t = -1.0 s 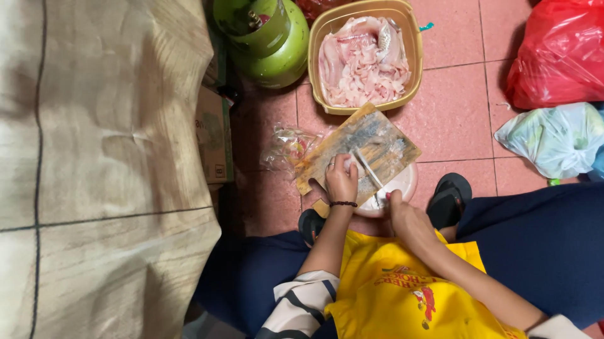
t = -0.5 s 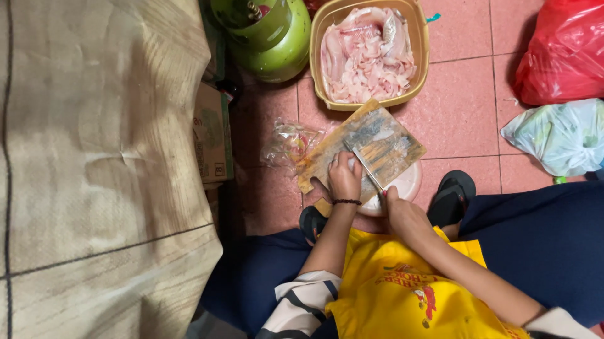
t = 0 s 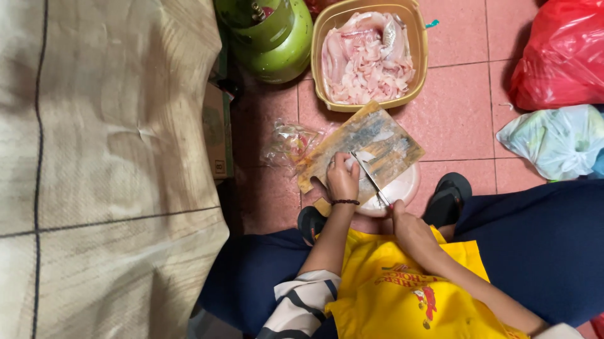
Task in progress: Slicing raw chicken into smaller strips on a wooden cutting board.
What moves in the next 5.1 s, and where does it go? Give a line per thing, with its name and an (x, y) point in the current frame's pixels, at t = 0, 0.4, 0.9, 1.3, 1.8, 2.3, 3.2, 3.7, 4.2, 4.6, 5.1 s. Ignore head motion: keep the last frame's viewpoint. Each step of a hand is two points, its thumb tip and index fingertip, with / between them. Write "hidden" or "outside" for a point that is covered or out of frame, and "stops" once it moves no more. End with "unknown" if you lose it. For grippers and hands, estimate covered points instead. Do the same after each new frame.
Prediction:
red-handled kitchen knife: (376, 186) (373, 171) (354, 159) (375, 178) (375, 175) (361, 159) (361, 165) (368, 173) (370, 177) (357, 159) (361, 165)
raw chicken piece: (351, 164) (352, 163) (351, 166) (364, 169) (358, 164) (354, 162) (351, 162) (355, 165) (345, 159) stops
left hand: (357, 165)/(350, 159) (356, 166)/(350, 160) (356, 167)/(349, 161) (365, 171)/(360, 166) (360, 167)/(354, 158) (360, 166)/(354, 161) (357, 165)/(352, 161) (359, 167)/(354, 164) (351, 160)/(345, 154) stops
right hand: (397, 219)/(396, 212) (395, 202)/(394, 198) (373, 190)/(374, 180) (387, 203)/(392, 205) (391, 203)/(395, 204) (379, 190)/(380, 183) (381, 195)/(379, 188) (382, 200)/(384, 197) (386, 204)/(391, 202) (373, 185)/(377, 183) (381, 195)/(379, 188)

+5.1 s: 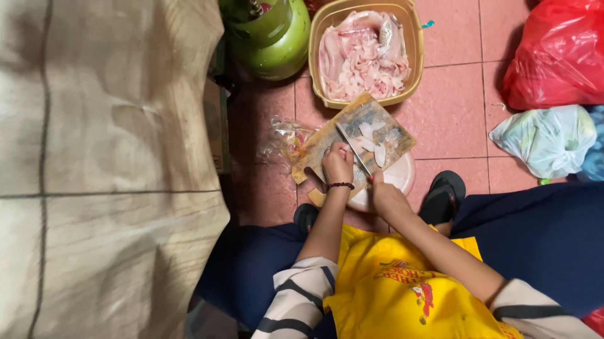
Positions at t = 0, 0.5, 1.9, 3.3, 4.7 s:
red-handled kitchen knife: (359, 157) (361, 157) (370, 168) (369, 173) (362, 164)
right hand: (378, 187)/(375, 181) (371, 185)/(377, 181) (385, 194)/(391, 194) (378, 201)/(386, 199) (372, 189)/(380, 189)

